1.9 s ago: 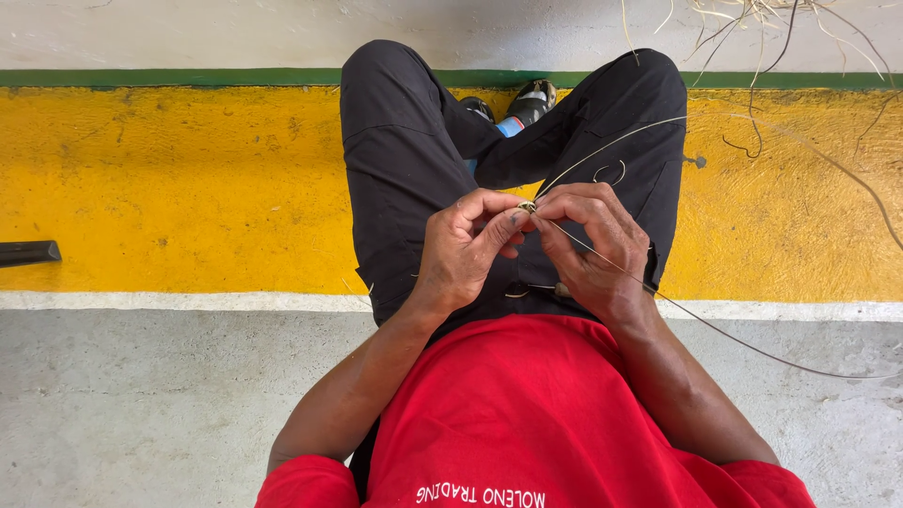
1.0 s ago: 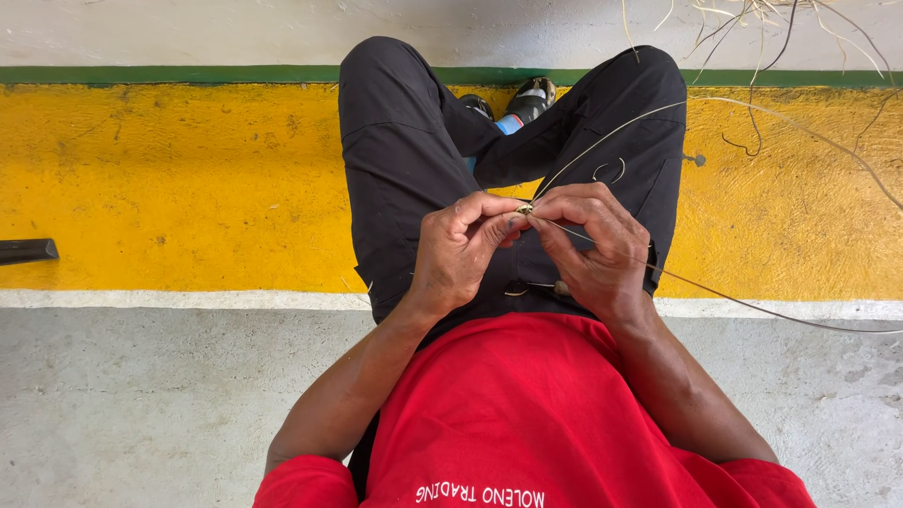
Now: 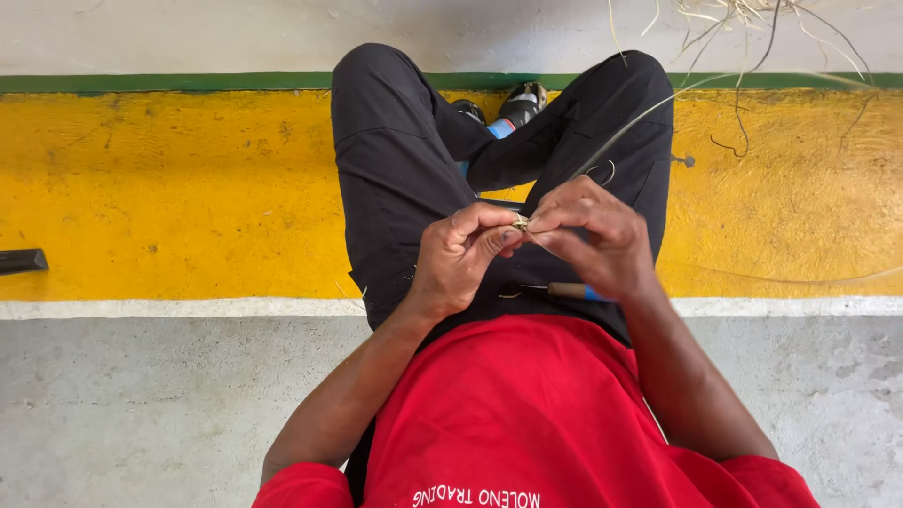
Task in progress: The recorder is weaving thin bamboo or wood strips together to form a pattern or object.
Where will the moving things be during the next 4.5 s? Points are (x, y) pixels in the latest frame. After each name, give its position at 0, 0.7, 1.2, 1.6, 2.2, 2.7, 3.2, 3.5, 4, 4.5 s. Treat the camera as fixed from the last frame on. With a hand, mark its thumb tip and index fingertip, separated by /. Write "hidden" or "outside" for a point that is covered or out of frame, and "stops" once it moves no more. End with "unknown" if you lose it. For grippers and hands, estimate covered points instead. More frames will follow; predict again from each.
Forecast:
small woven bamboo ring with long strip: (521, 223) (541, 282) (550, 299) (535, 238) (525, 244) (526, 248) (528, 259) (526, 268) (520, 291) (516, 263)
left hand: (514, 232)/(521, 222) (530, 287)/(537, 282) (533, 303)/(543, 299) (518, 239)/(526, 244) (514, 250)/(519, 255) (516, 252)/(529, 249) (520, 263)/(523, 264) (518, 273)/(521, 269) (510, 288)/(521, 291) (504, 265)/(511, 262)
right hand: (542, 225)/(549, 216) (623, 119)/(625, 133) (610, 104)/(614, 139) (549, 237)/(537, 212) (536, 247)/(534, 234) (535, 248)/(535, 239) (558, 215)/(577, 251) (563, 233)/(578, 264) (585, 252)/(549, 263) (575, 218)/(579, 216)

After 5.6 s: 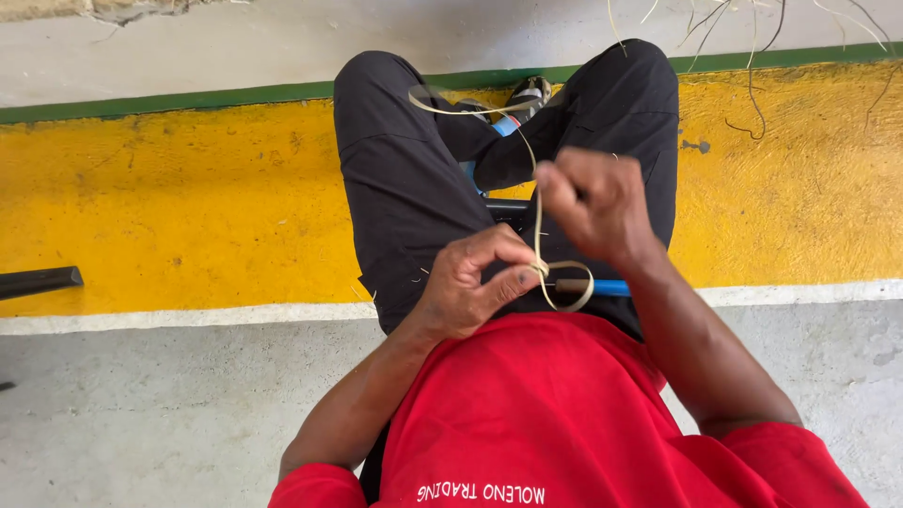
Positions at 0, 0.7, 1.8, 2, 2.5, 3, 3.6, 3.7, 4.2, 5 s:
small woven bamboo ring with long strip: (540, 270) (539, 276) (503, 210) (478, 195) (499, 212) (501, 225) (498, 235) (497, 225) (493, 235) (489, 222)
awl with blue and wooden handle: (588, 286) (588, 286) (588, 286) (590, 285) (546, 256) (545, 261) (540, 274) (539, 274) (537, 278) (534, 258)
left hand: (539, 280)/(534, 273) (536, 286)/(532, 282) (497, 218)/(504, 210) (477, 206)/(479, 200) (500, 220)/(498, 209) (501, 235)/(498, 218) (489, 239)/(495, 224) (496, 238)/(494, 219) (500, 246)/(494, 229) (490, 230)/(488, 217)
right hand: (539, 177)/(562, 195) (544, 91)/(570, 121) (526, 202)/(522, 205) (564, 293)/(573, 268) (534, 261)/(526, 219) (533, 265)/(520, 229) (531, 270)/(516, 247) (534, 264)/(517, 242) (530, 260)/(514, 244) (518, 265)/(505, 227)

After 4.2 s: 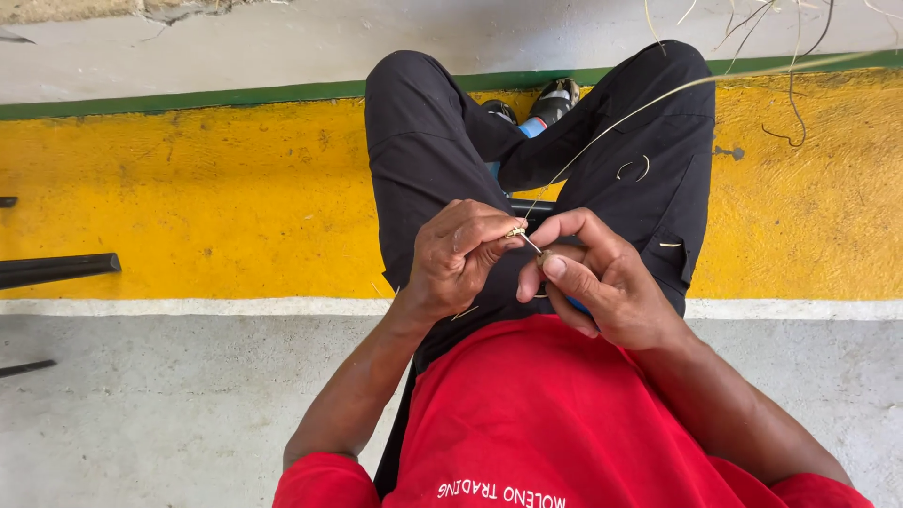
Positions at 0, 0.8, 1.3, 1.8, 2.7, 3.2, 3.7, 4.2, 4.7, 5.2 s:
small woven bamboo ring with long strip: (516, 231) (513, 218) (511, 233) (515, 222) (535, 225) (392, 140) (467, 153) (537, 196) (538, 193) (540, 203)
awl with blue and wooden handle: (559, 277) (557, 256) (551, 260) (549, 253) (594, 314) stops
left hand: (523, 242)/(518, 225) (514, 226)/(512, 213) (503, 240)/(508, 224) (515, 230)/(513, 214) (528, 242)/(528, 226) (392, 144)/(394, 145) (460, 159)/(473, 159) (526, 200)/(539, 198) (531, 205)/(541, 199) (533, 209)/(543, 201)
right hand: (552, 258)/(538, 242) (541, 262)/(529, 224) (545, 273)/(532, 239) (551, 251)/(540, 238) (560, 234)/(542, 203) unknown

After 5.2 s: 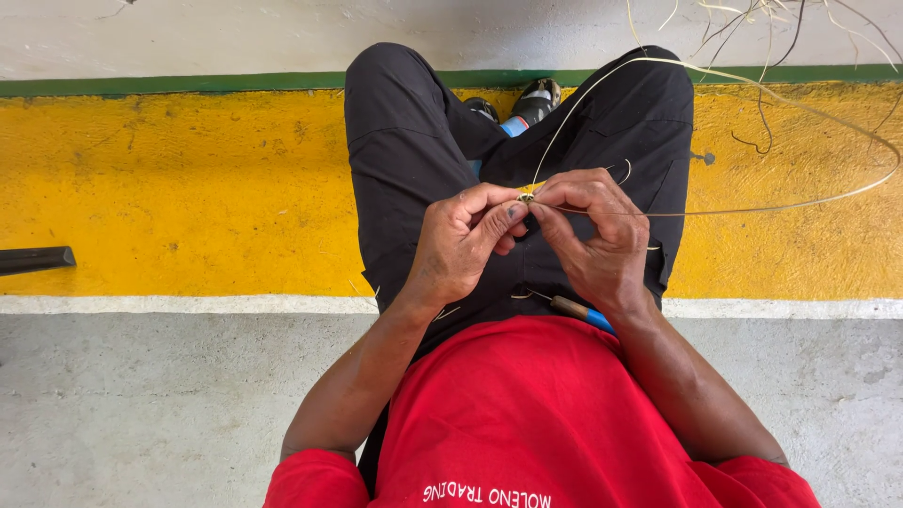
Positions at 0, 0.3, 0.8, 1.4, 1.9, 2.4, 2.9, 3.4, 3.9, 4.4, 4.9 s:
small woven bamboo ring with long strip: (526, 199) (529, 201) (529, 201) (535, 207) (538, 213) (539, 218) (540, 218) (539, 222) (544, 205) (499, 175) (507, 192)
awl with blue and wooden handle: (580, 310) (580, 310) (580, 310) (580, 310) (580, 310) (580, 310) (580, 310) (580, 310) (580, 310) (572, 301) (554, 232)
left hand: (519, 205)/(529, 198) (525, 209)/(531, 203) (522, 209)/(528, 206) (531, 217)/(534, 210) (532, 224)/(534, 216) (533, 227)/(539, 217) (535, 227)/(538, 217) (536, 232)/(540, 221) (528, 210)/(529, 202) (493, 184)/(499, 177) (507, 205)/(506, 195)
right hand: (535, 205)/(545, 197) (536, 207)/(546, 199) (536, 211)/(544, 201) (537, 212)/(549, 207) (539, 222)/(554, 214) (542, 225)/(560, 219) (542, 225)/(558, 218) (541, 232)/(557, 221) (553, 218)/(569, 212) (584, 324)/(581, 314) (555, 249)/(568, 236)

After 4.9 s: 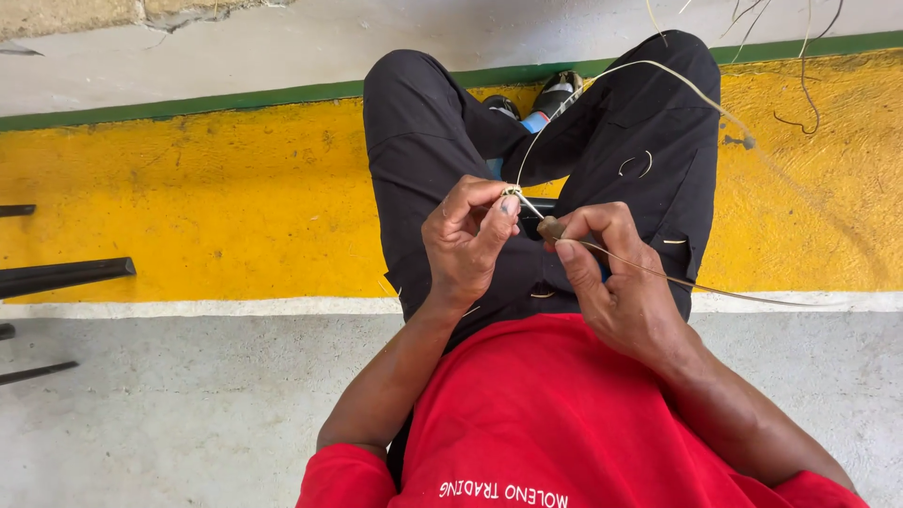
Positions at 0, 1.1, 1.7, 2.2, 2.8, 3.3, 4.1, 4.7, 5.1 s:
small woven bamboo ring with long strip: (512, 192) (505, 181) (523, 190) (530, 187) (533, 197) (543, 210) (549, 218) (545, 222) (541, 256)
awl with blue and wooden handle: (555, 230) (574, 246) (579, 179) (538, 221) (620, 195) (612, 205) (618, 214) (602, 216) (586, 226)
left hand: (512, 204)/(511, 194) (500, 189)/(498, 180) (516, 203)/(524, 193) (520, 198)/(531, 187) (528, 209)/(532, 193) (543, 224)/(543, 209) (551, 235)/(548, 215) (535, 232)/(550, 230) (531, 257)/(546, 254)
right hand: (562, 247)/(574, 232) (591, 255)/(594, 247) (551, 210)/(561, 198) (539, 249)/(537, 244) (566, 209)/(573, 198) (553, 217)/(559, 200) (558, 229)/(577, 217) (571, 207)/(559, 203) (552, 242)/(558, 243)

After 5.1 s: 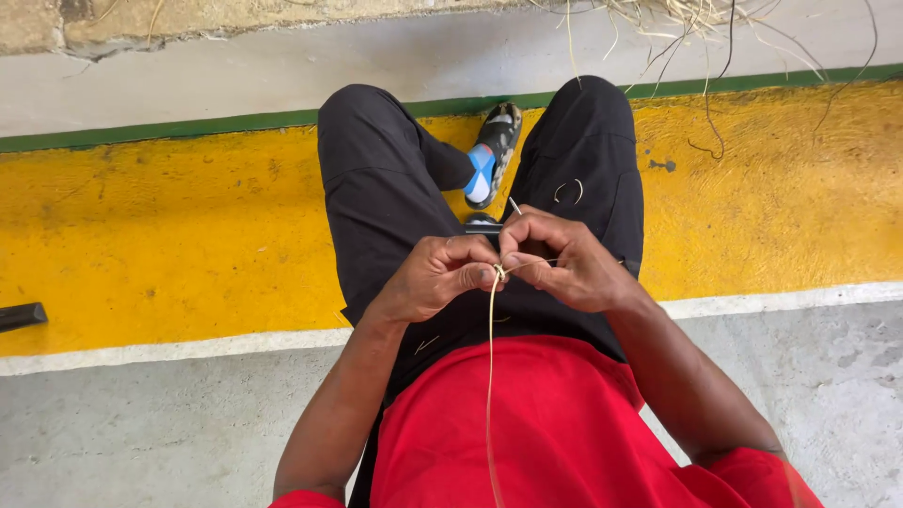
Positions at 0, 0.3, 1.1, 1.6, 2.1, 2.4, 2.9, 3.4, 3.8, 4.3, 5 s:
small woven bamboo ring with long strip: (499, 272) (498, 271) (370, 183) (384, 121) (382, 125) (387, 127) (386, 113) (390, 124) (409, 118) stops
awl with blue and wooden handle: (539, 243) (585, 184) (628, 36) (544, 5) outside stops
left hand: (491, 274)/(504, 271) (486, 273)/(500, 277) (368, 191)/(391, 190) (382, 129)/(388, 118) (382, 130)/(388, 121) (386, 135)/(392, 127) (384, 121)/(394, 121) (386, 126)/(390, 121) (409, 120)/(410, 118) stops
right hand: (509, 259)/(514, 260) (572, 140)/(559, 151) outside outside (496, 13)/outside (510, 12)/(511, 1) (512, 9)/(517, 19) outside outside outside outside

